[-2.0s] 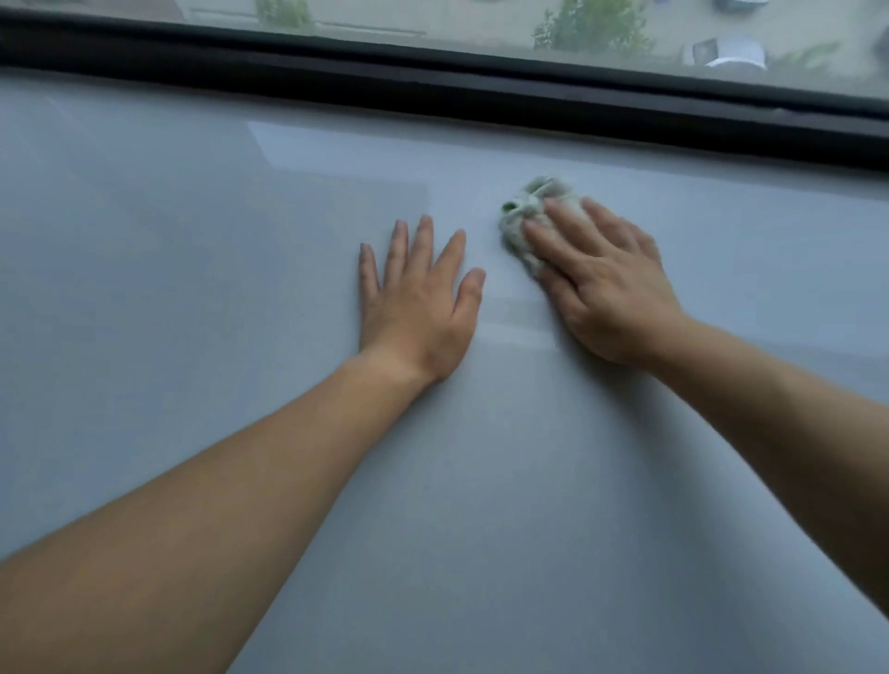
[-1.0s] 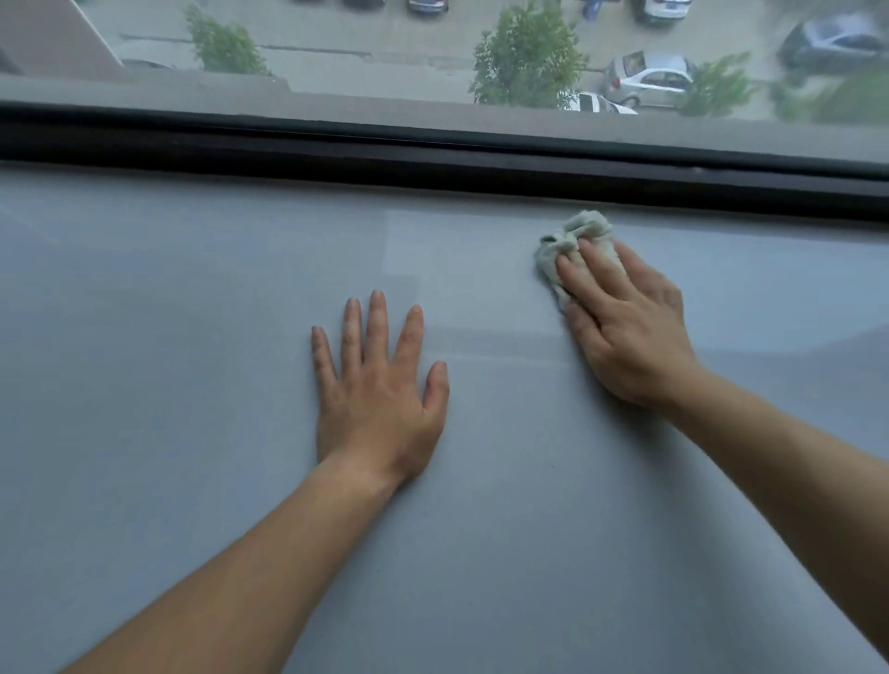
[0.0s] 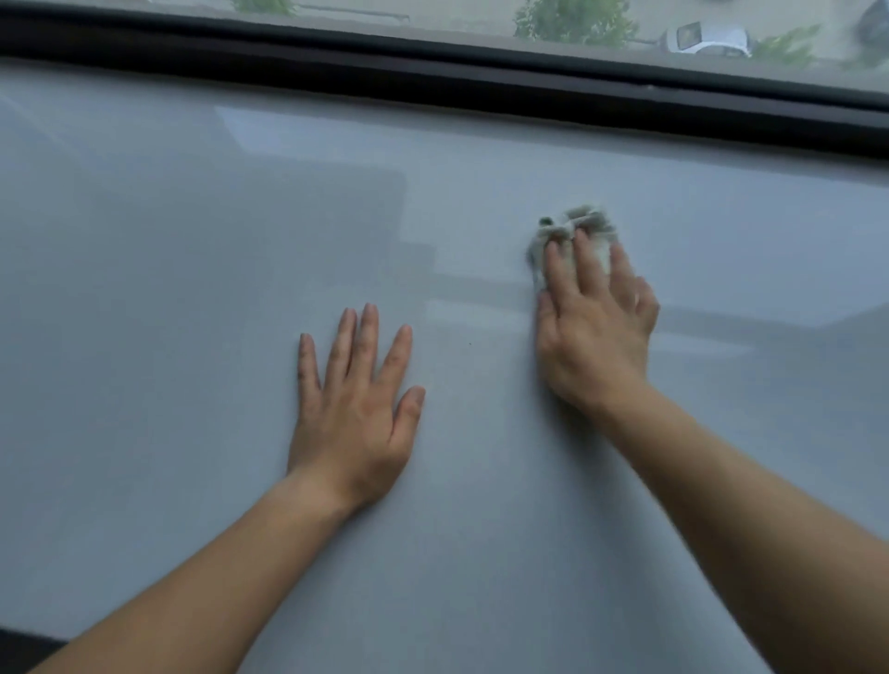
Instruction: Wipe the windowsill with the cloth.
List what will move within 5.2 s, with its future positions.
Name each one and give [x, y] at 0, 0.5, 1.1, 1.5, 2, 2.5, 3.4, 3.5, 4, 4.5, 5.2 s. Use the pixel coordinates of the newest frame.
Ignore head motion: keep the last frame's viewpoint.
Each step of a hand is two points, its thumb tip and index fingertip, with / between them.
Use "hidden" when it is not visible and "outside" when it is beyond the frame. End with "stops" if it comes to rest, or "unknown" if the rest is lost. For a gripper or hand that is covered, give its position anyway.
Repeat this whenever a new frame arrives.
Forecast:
pale green cloth: [572, 249] [507, 369] [484, 511] [503, 547] [692, 446] [664, 348] [595, 243] [615, 228] [631, 144] [705, 174] [759, 230]
left hand: [415, 389]/[401, 330] [405, 387]/[402, 328] [382, 484]/[392, 418] [383, 499]/[394, 436] [486, 418]/[476, 356] [495, 415]/[479, 350] [540, 297]/[514, 251] [551, 294]/[524, 242] [560, 298]/[530, 241] [563, 295]/[531, 236] [614, 331]/[569, 284]
right hand: [545, 295]/[554, 248] [492, 440]/[491, 377] [487, 596]/[473, 523] [501, 627]/[495, 552] [659, 506]/[668, 441] [629, 401]/[636, 343] [589, 296]/[576, 246] [618, 276]/[601, 232] [612, 179]/[610, 143] [685, 215]/[688, 175] [733, 276]/[739, 228]

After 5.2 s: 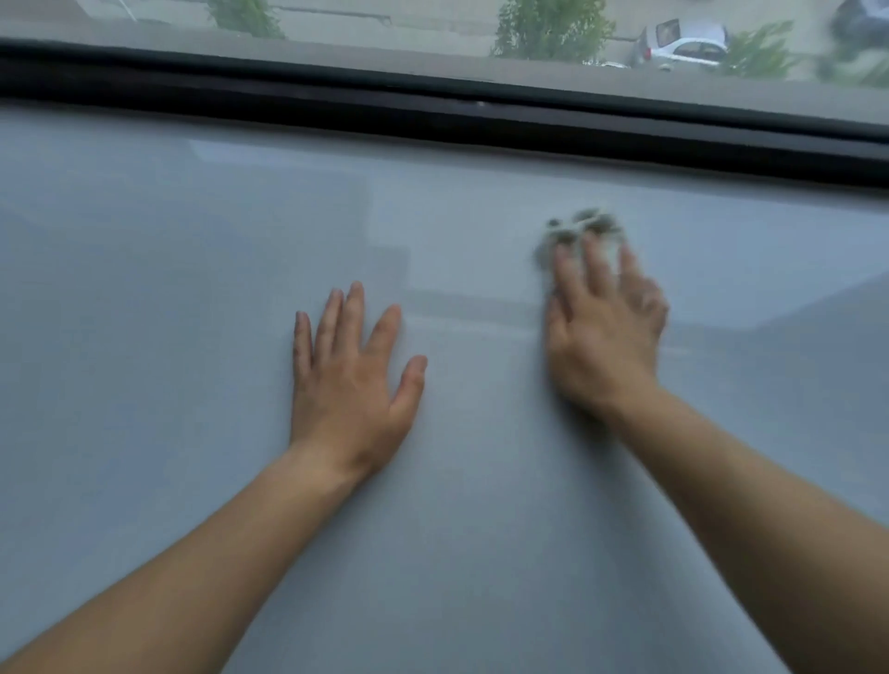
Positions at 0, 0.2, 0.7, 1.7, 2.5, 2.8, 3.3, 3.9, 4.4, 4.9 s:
pale green cloth: [579, 250] [549, 295] [627, 312] [519, 569] [684, 622] [771, 508] [650, 435] [649, 319] [702, 214] [605, 174]
left hand: [417, 360]/[391, 309] [430, 410]/[405, 344] [431, 407]/[408, 338] [411, 565]/[400, 474] [509, 550]/[500, 468] [537, 514]/[513, 433] [536, 509]/[517, 433] [531, 455]/[511, 407] [553, 345]/[535, 283] [551, 342]/[532, 283]
right hand: [556, 297]/[565, 247] [551, 346]/[539, 298] [605, 366]/[606, 313] [499, 651]/[505, 570] outside/[656, 606] [725, 563]/[737, 492] [630, 500]/[627, 433] [645, 375]/[629, 323] [678, 258]/[678, 216] [582, 216]/[577, 174]

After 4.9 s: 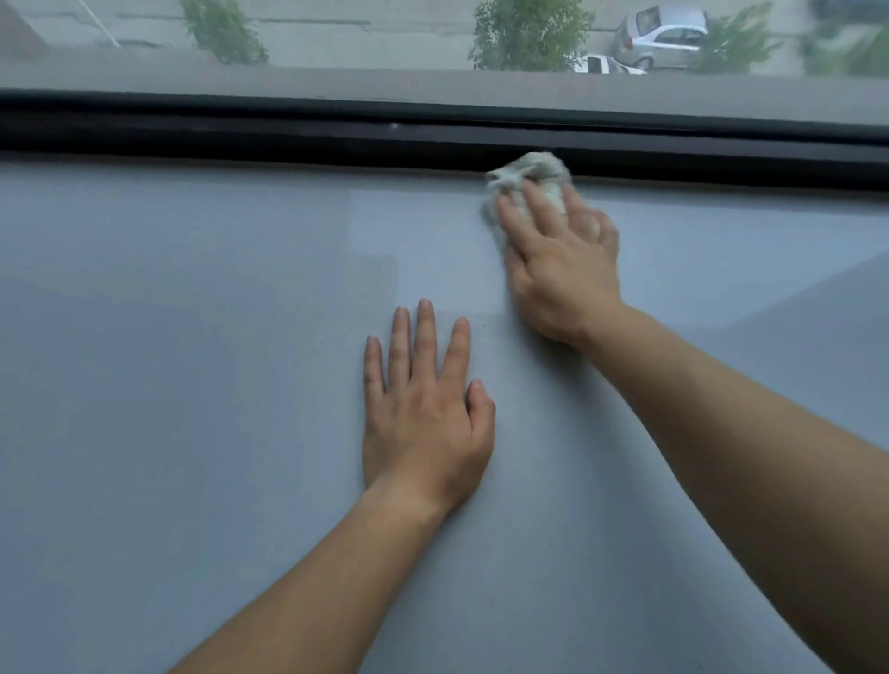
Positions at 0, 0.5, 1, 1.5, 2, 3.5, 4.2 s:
pale green cloth: [528, 195] [726, 205] [650, 280] [632, 376] [685, 401] outside outside
left hand: [474, 382]/[455, 317] [474, 382]/[457, 314] [486, 395]/[466, 345] [562, 520]/[522, 437] [567, 522]/[527, 437] outside/[530, 568] [689, 629]/[649, 528]
right hand: [507, 241]/[502, 195] [701, 237]/[707, 201] [629, 333]/[629, 276] [640, 448]/[611, 390] [694, 469]/[665, 405] outside [888, 636]/[876, 552]

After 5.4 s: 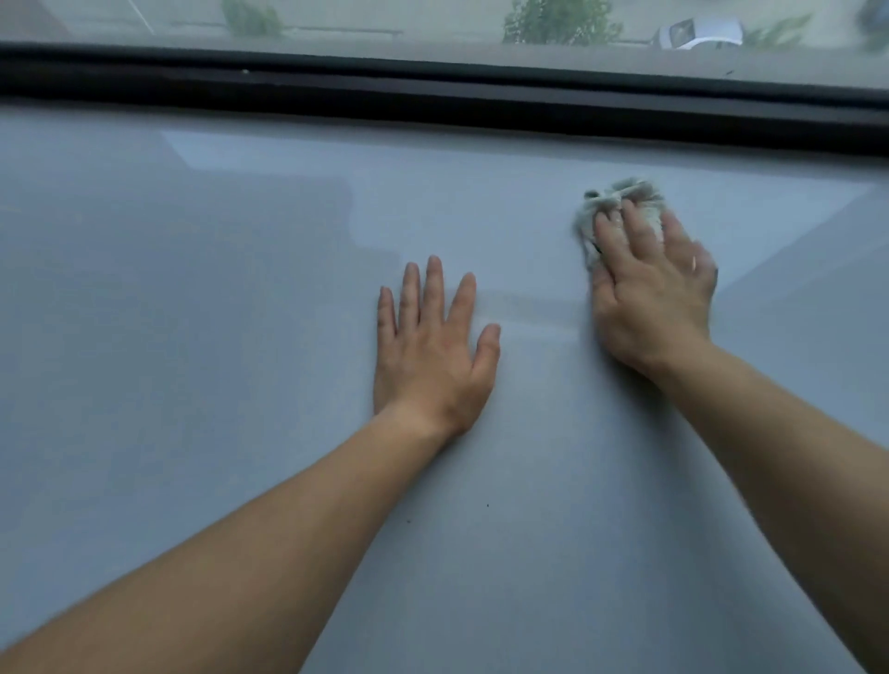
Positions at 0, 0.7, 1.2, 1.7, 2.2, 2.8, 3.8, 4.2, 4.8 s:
pale green cloth: [620, 220] [501, 156] [645, 192] [698, 220] [704, 288] [623, 481] [663, 621] [768, 639] [853, 486]
left hand: [487, 324]/[464, 270] [491, 330]/[464, 275] [491, 327]/[461, 270] [500, 342]/[469, 281] [523, 471]/[499, 397] [523, 469]/[499, 397] [482, 600]/[477, 504] [570, 565]/[570, 498] [610, 540]/[585, 455]
right hand: [596, 260]/[601, 217] [499, 194]/[490, 159] [643, 237]/[633, 201] [680, 257]/[678, 215] [673, 338]/[673, 285] [627, 562]/[603, 492] outside/[643, 610] outside/[746, 635] [794, 534]/[811, 463]

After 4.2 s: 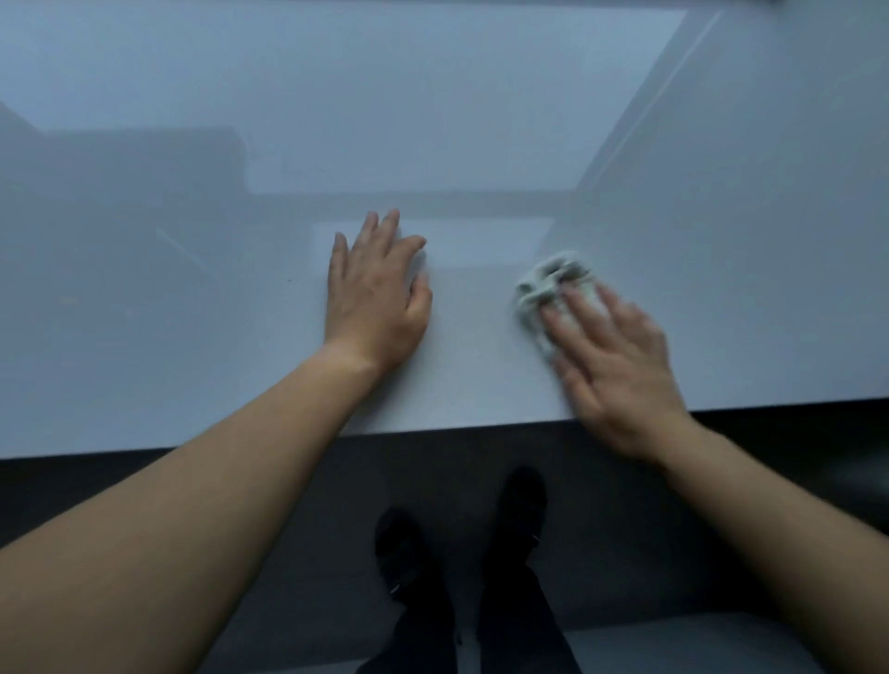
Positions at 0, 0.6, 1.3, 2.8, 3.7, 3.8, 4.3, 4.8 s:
pale green cloth: [557, 297] [606, 192] [581, 98] outside [629, 56] [595, 101] [615, 153] [676, 166]
left hand: [418, 276]/[418, 240] [448, 260]/[427, 210] [452, 243]/[424, 204] [464, 125]/[437, 90] [522, 144]/[492, 117] [534, 166]/[502, 135] [529, 189]/[502, 145] [531, 191]/[505, 147]
right hand: [559, 355]/[548, 306] [574, 235]/[585, 188] [566, 137]/[562, 103] [634, 10]/outside [608, 99]/[611, 59] [592, 152]/[576, 115] [626, 198]/[605, 162] [664, 213]/[656, 176]

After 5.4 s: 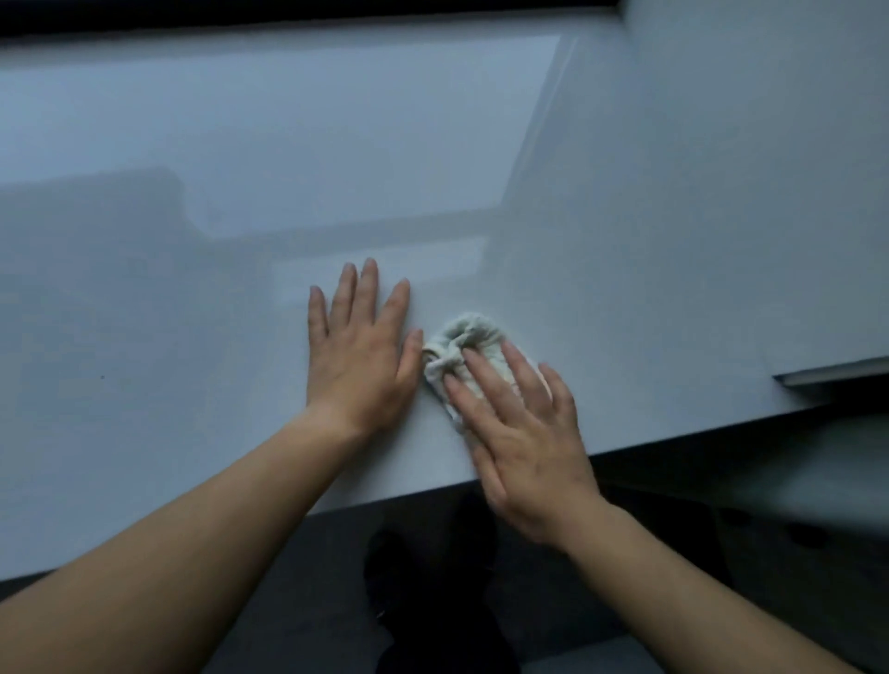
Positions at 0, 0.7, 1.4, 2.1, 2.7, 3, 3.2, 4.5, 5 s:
pale green cloth: [471, 363] [651, 275] [595, 141] [510, 95] [504, 14] [591, 12] [609, 18] [672, 168] [715, 370]
left hand: [416, 331]/[399, 280] [469, 271]/[438, 220] [475, 273]/[440, 227] [470, 158]/[442, 114] [476, 157]/[445, 115] [474, 159]/[443, 115] [477, 154]/[446, 110] [500, 322]/[471, 279] [499, 336]/[473, 291]
right hand: [473, 427]/[455, 370] [616, 320]/[628, 271] [583, 184]/[578, 148] [520, 132]/[500, 104] [492, 58]/[484, 27] [562, 46]/[580, 15] [576, 53]/[599, 23] [638, 205]/[660, 168] [681, 415]/[683, 371]

